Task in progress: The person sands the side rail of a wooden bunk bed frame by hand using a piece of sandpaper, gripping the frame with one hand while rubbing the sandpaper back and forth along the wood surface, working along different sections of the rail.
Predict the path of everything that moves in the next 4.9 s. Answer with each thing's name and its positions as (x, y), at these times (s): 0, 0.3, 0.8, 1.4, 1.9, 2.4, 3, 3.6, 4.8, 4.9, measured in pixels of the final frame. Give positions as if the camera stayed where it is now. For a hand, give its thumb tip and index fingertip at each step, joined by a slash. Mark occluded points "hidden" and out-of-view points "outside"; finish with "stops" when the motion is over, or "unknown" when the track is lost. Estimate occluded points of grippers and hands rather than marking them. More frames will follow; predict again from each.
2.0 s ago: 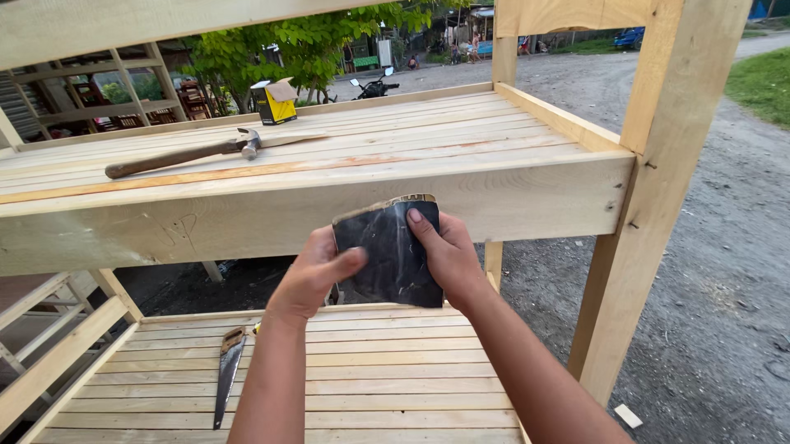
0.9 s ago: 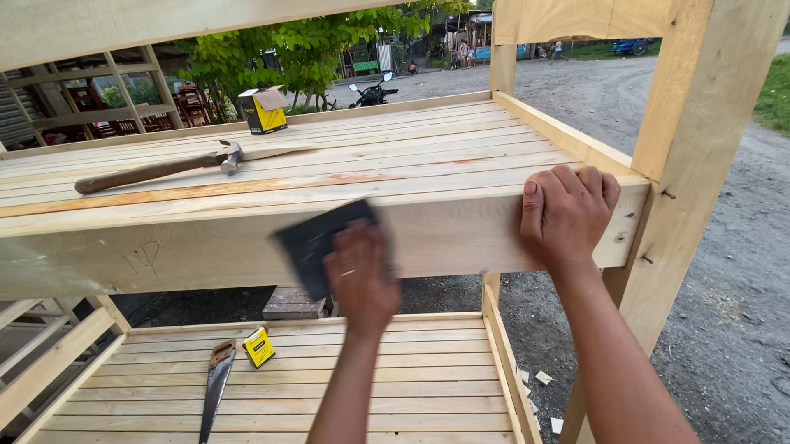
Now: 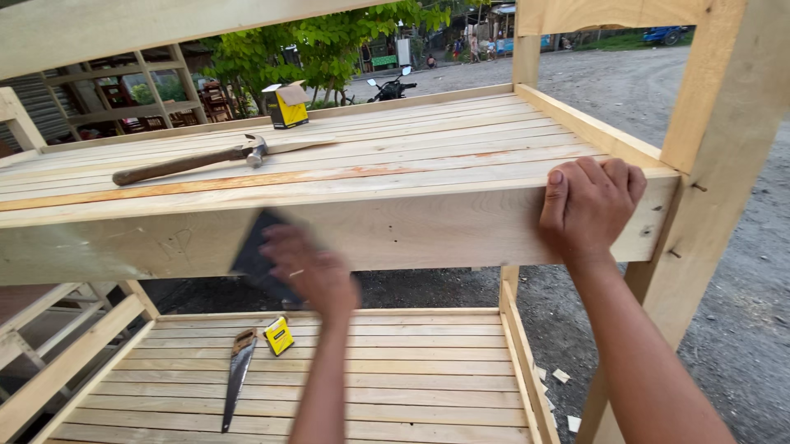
dark folded sandpaper sheet: (274, 257) (486, 209) (300, 246) (255, 274) (477, 210) (289, 236) (272, 241) (475, 200) (227, 215) (231, 217)
left hand: (321, 241)/(280, 213) (538, 244)/(544, 195) (358, 243)/(319, 209) (317, 268)/(273, 240) (521, 251)/(528, 204) (348, 236)/(315, 201) (335, 248)/(300, 209) (516, 246)/(523, 199) (294, 208)/(255, 177) (292, 204)/(246, 177)
right hand: (555, 167)/(556, 184) (555, 175)/(556, 181) (551, 169)/(550, 182) (558, 171)/(554, 184) (553, 172)/(554, 182) (551, 167)/(552, 186) (564, 171)/(554, 183) (576, 181)/(566, 185) (571, 172)/(561, 184) (565, 171)/(560, 188)

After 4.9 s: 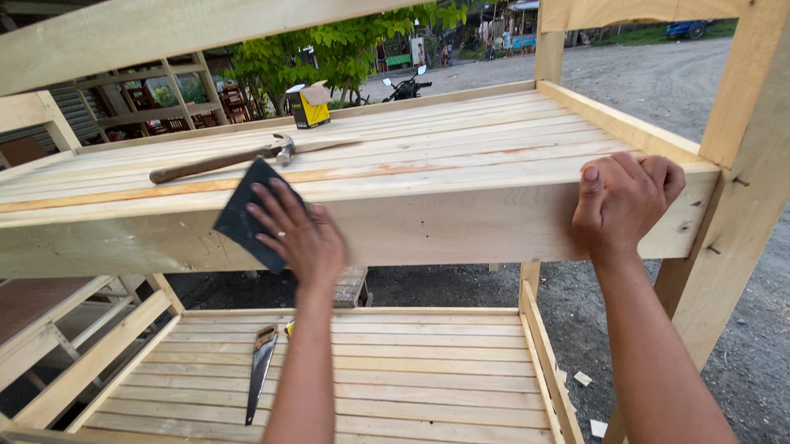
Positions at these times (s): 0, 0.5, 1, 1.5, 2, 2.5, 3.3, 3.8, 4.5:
dark folded sandpaper sheet: (262, 213) (496, 173) (291, 246) (430, 240) (371, 204) (396, 203) (500, 209) (277, 231) (397, 208)
left hand: (319, 201)/(276, 175) (548, 219)/(550, 165) (347, 244)/(312, 213) (481, 273)/(479, 232) (442, 230)/(412, 187) (451, 242)/(440, 195) (546, 256)/(551, 207) (340, 228)/(295, 206) (455, 246)/(439, 199)
right hand: (594, 167)/(588, 184) (586, 172)/(579, 173) (577, 167)/(574, 178) (584, 179)/(579, 171) (573, 175)/(580, 179) (592, 175)/(582, 174) (583, 175)/(578, 174) (586, 163)/(577, 177) (593, 180)/(582, 177)

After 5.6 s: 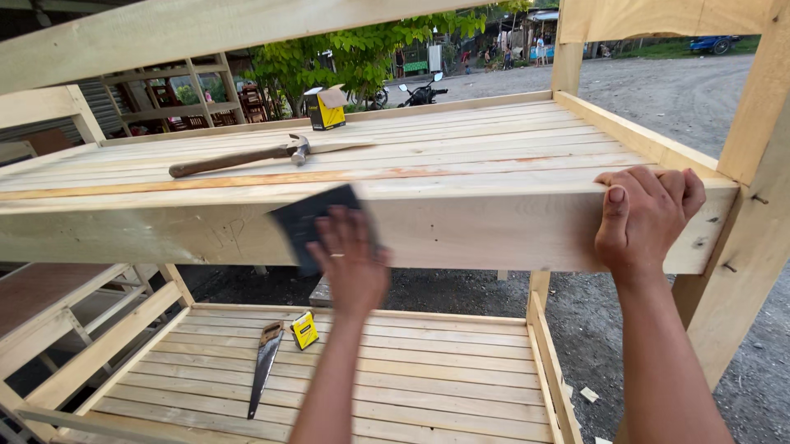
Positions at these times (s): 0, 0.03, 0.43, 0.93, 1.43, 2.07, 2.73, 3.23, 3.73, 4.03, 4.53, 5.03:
dark folded sandpaper sheet: (322, 228) (301, 233) (464, 222) (650, 287) (642, 304) (653, 226) (585, 272) (568, 276) (624, 254) (605, 258) (595, 260) (644, 251)
left hand: (387, 243)/(356, 206) (362, 238)/(326, 204) (525, 256)/(511, 209) (681, 293)/(667, 297) (531, 219)/(523, 199) (535, 210)/(522, 184) (529, 208)/(517, 183) (529, 209)/(515, 183) (526, 208)/(513, 184) stops
right hand: (619, 187)/(598, 190) (618, 186)/(598, 190) (603, 186)/(595, 166) (750, 338)/(730, 280) (679, 323)/(682, 275) (592, 222)/(639, 183) (549, 256)/(592, 224) (556, 260)/(584, 218) (602, 242)/(661, 212) (589, 235)/(648, 220) (583, 234)/(639, 213) (624, 233)/(682, 213)

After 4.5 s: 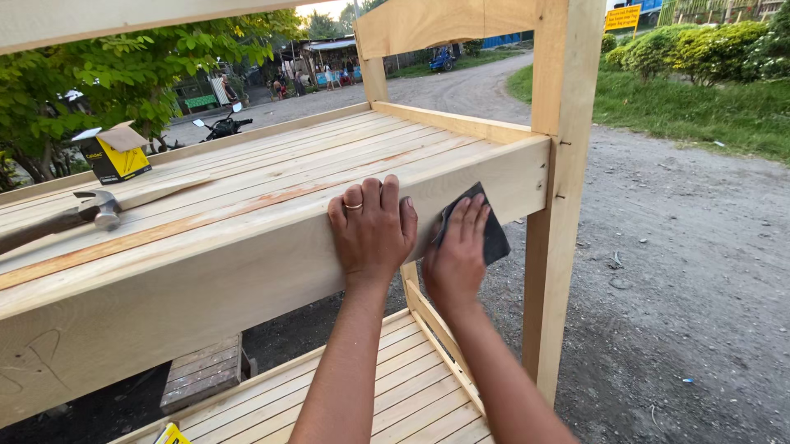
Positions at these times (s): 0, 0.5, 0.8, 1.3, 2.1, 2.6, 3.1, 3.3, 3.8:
dark folded sandpaper sheet: (469, 228) (496, 209) (469, 235) (479, 235) (500, 220) (512, 216) (483, 244) (521, 211) (502, 212)
right hand: (453, 210)/(484, 181) (479, 200)/(508, 172) (457, 214)/(490, 186) (469, 225)/(498, 202) (485, 224)/(514, 207) (492, 225)/(524, 205) (467, 240)/(490, 211) (489, 225)/(518, 195) (487, 227)/(514, 194)

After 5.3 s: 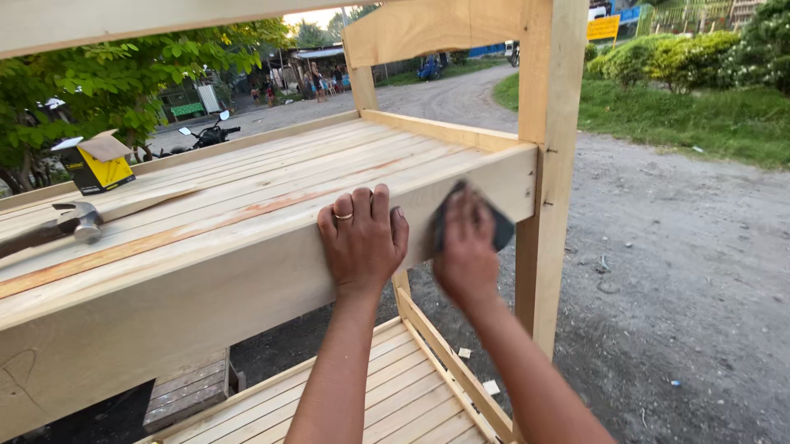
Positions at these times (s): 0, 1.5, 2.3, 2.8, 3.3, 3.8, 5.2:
dark folded sandpaper sheet: (472, 222) (411, 232) (222, 304) (175, 416) outside (164, 308) (192, 321)
left hand: (396, 209)/(379, 191) (368, 238)/(360, 193) (140, 361)/(127, 333) (158, 420)/(166, 375) (20, 422)/outside (262, 307)/(213, 263) (292, 314)/(229, 275)
right hand: (446, 245)/(455, 196) (331, 256)/(358, 199) (189, 392)/(139, 345) (187, 341)/(182, 371) (249, 204)/(262, 206) (258, 219)/(273, 226) (257, 218)/(271, 224)

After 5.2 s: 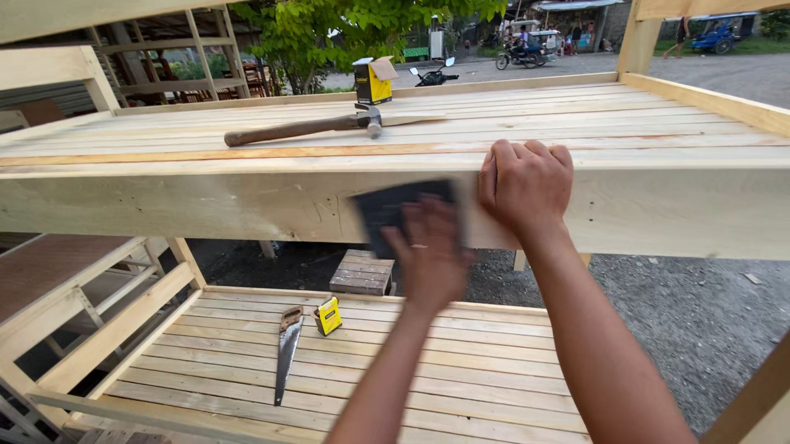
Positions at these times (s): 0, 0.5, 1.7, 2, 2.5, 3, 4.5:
dark folded sandpaper sheet: (406, 220) (239, 226) (316, 229) (268, 206) (282, 216) (315, 236) (237, 219)
left hand: (477, 249)/(446, 195) (285, 229)/(239, 203) (377, 215)/(332, 175) (313, 169)/(254, 141) (321, 184)/(269, 158) (369, 204)/(321, 170) (272, 170)/(208, 158)
right hand: (492, 154)/(499, 163) (499, 157)/(502, 169) (428, 165)/(439, 177) (433, 163)/(440, 176) (435, 165)/(443, 173) (436, 168)/(442, 172) (442, 169)/(443, 173)

